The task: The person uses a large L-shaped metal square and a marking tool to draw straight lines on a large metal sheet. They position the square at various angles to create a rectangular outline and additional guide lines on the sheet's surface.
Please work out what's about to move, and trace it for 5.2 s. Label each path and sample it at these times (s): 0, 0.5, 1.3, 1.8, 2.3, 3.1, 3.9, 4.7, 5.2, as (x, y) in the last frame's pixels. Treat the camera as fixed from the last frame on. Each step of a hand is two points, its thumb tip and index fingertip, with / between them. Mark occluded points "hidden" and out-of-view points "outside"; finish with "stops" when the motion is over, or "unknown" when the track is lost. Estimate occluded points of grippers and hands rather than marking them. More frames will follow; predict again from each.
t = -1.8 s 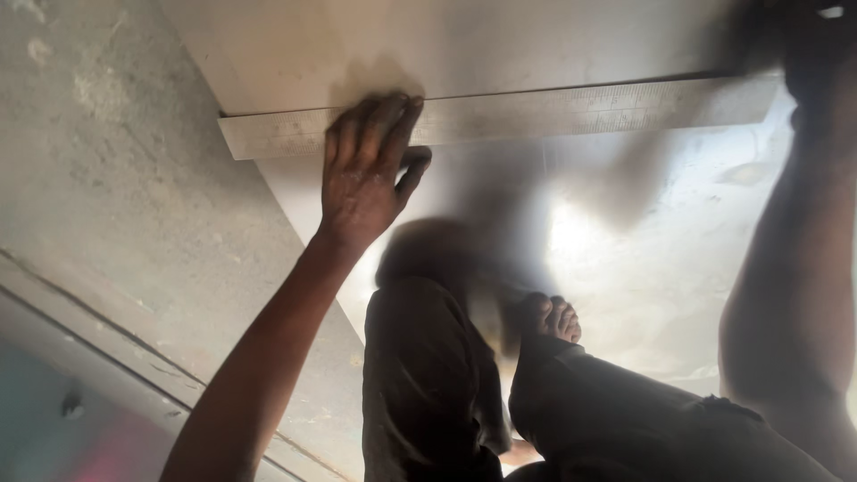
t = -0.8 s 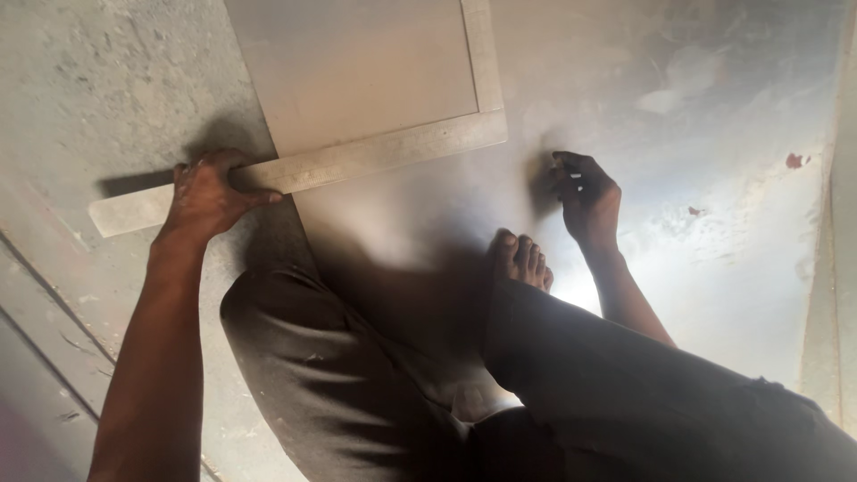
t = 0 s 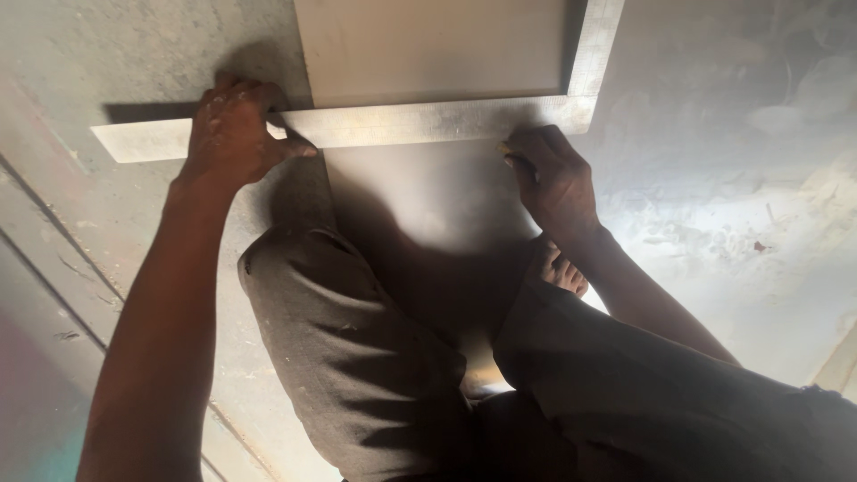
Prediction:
small yellowish marking tool: (506, 150) (517, 147) (510, 147) (506, 147) (502, 139) (500, 144) (490, 145) (495, 146) (481, 181)
right hand: (511, 159)/(510, 144) (524, 156)/(524, 143) (518, 236)/(518, 228) (513, 159)/(510, 145) (516, 153)/(511, 149) (510, 152)/(507, 145) (496, 151)/(497, 147) (502, 153)/(502, 144) (486, 199)/(484, 191)

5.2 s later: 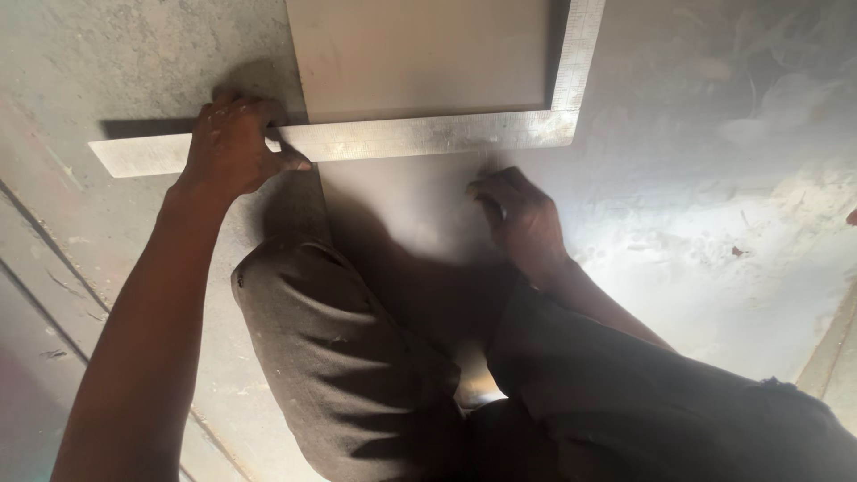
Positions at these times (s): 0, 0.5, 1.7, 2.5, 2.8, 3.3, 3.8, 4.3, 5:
L-shaped metal square: (410, 137) (411, 137) (316, 144) (277, 150) (279, 147) (283, 146) (281, 145) (287, 145) (296, 144)
small yellowish marking tool: (473, 190) (455, 160) (453, 163) (429, 222) (435, 211) (348, 179) (349, 174) (341, 172) (310, 173)
left hand: (306, 170)/(278, 121) (305, 167)/(279, 124) (213, 181)/(191, 154) (179, 189)/(157, 155) (174, 183)/(151, 140) (173, 184)/(146, 132) (174, 179)/(142, 130) (172, 180)/(144, 133) (174, 180)/(143, 140)
right hand: (479, 207)/(476, 200) (459, 168)/(459, 157) (460, 173)/(462, 160) (431, 230)/(425, 221) (440, 222)/(433, 206) (356, 191)/(354, 175) (353, 184)/(348, 171) (346, 185)/(341, 172) (316, 185)/(313, 174)

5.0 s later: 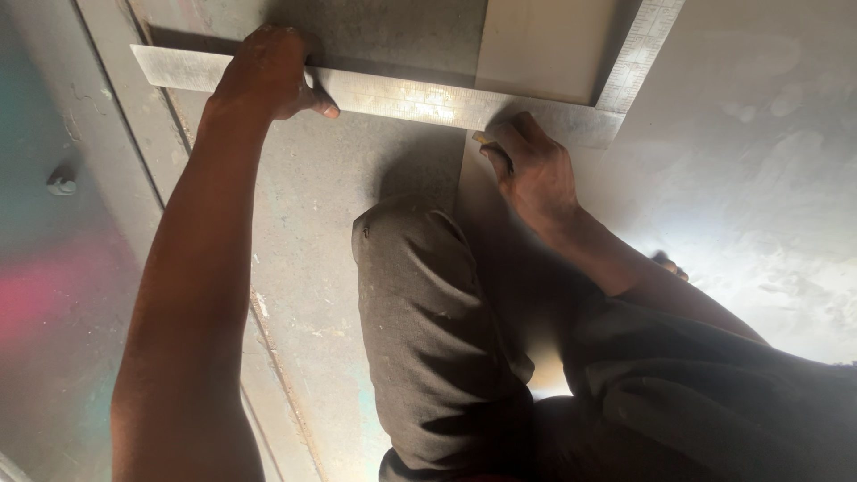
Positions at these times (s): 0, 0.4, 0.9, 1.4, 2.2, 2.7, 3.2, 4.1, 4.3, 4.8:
small yellowish marking tool: (482, 138) (478, 134) (481, 136) (492, 138) (510, 142) (510, 139) (518, 143) (551, 195) (547, 193) (547, 184)
right hand: (483, 151)/(486, 139) (496, 150)/(497, 150) (482, 146)/(486, 134) (505, 208)/(498, 197) (512, 153)/(512, 142) (517, 150)/(518, 145) (519, 151)/(524, 140) (550, 195)/(557, 186) (550, 195)/(556, 188) (550, 193)/(547, 186)

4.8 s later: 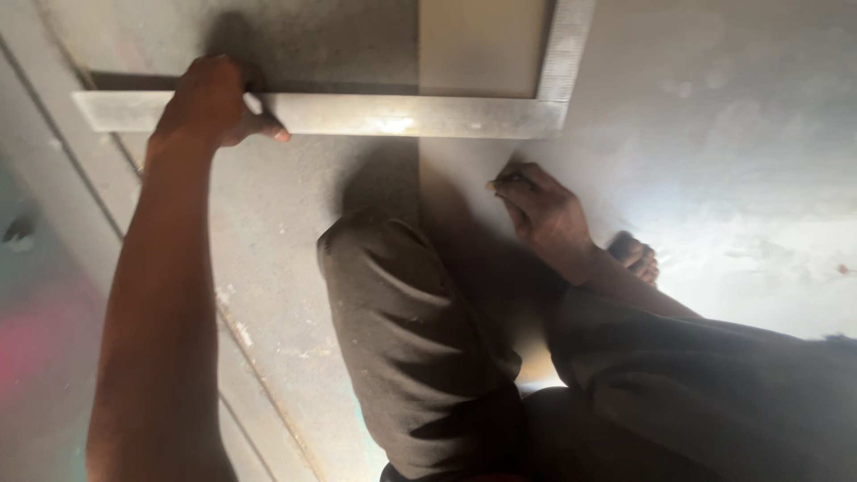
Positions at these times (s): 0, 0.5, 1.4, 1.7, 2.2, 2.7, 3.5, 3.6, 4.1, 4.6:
L-shaped metal square: (394, 115) (381, 112) outside outside outside outside outside outside outside outside
small yellowish marking tool: (494, 186) (697, 167) outside outside outside outside outside outside outside outside
left hand: (277, 143)/(253, 94) (285, 151)/(273, 115) outside outside outside outside outside outside outside outside
right hand: (498, 194)/(493, 188) (691, 180)/(701, 162) outside outside outside outside outside outside outside outside

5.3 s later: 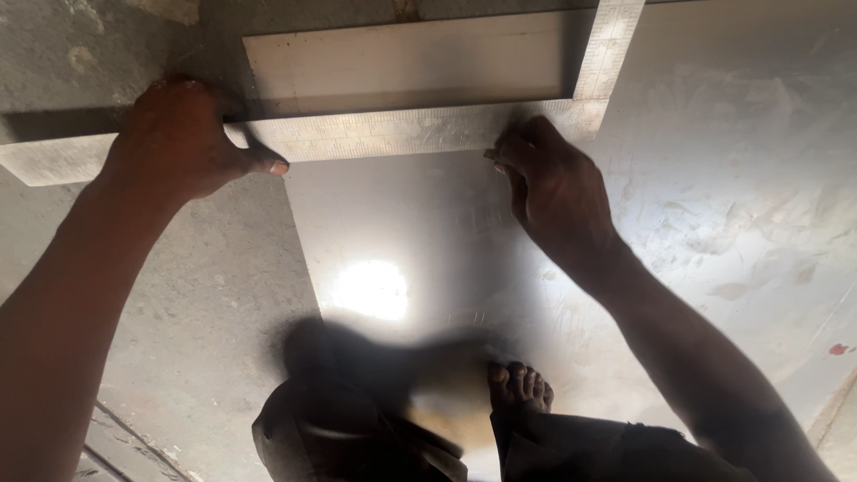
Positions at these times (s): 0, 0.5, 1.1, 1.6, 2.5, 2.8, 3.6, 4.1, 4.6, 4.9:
small yellowish marking tool: (493, 155) (496, 158) (502, 158) (508, 158) (484, 161) (481, 159) (480, 155) (488, 169) (483, 160) (464, 230)
right hand: (509, 164)/(500, 162) (500, 169)/(499, 156) (498, 245)/(489, 243) (518, 164)/(516, 158) (490, 172)/(490, 158) (493, 164)/(485, 158) (487, 164)/(484, 153) (493, 203)/(490, 193) (500, 168)/(493, 162) (476, 235)/(473, 232)

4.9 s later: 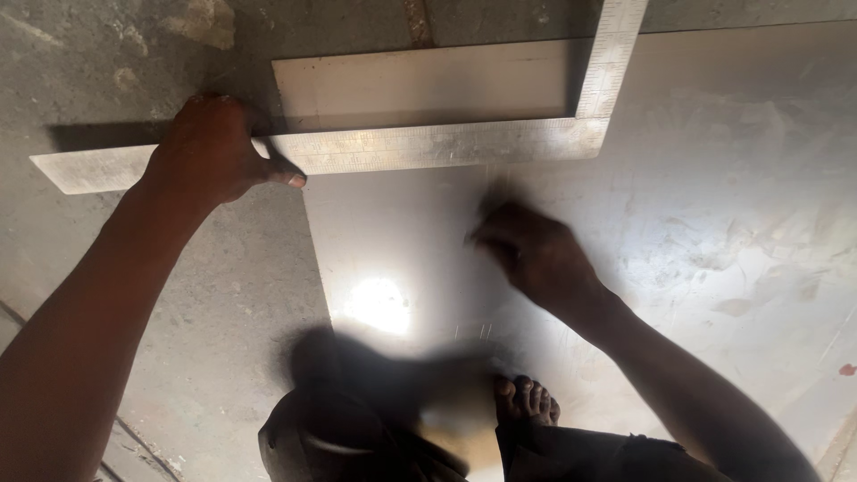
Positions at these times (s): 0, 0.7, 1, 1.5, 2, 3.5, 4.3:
L-shaped metal square: (408, 147) (407, 147) (404, 146) (402, 147) (400, 147) (403, 146) (303, 154)
small yellowish marking tool: (474, 238) (455, 172) (451, 171) (456, 174) (449, 172) (452, 171) (466, 216)
left hand: (296, 191)/(255, 151) (298, 189)/(256, 153) (298, 190)/(254, 158) (298, 191)/(250, 161) (297, 188)/(253, 157) (296, 191)/(250, 160) (189, 197)/(171, 181)
right hand: (486, 243)/(483, 240) (463, 181)/(462, 170) (463, 176)/(456, 171) (466, 187)/(463, 175) (462, 175)/(458, 171) (462, 177)/(459, 170) (476, 223)/(469, 214)

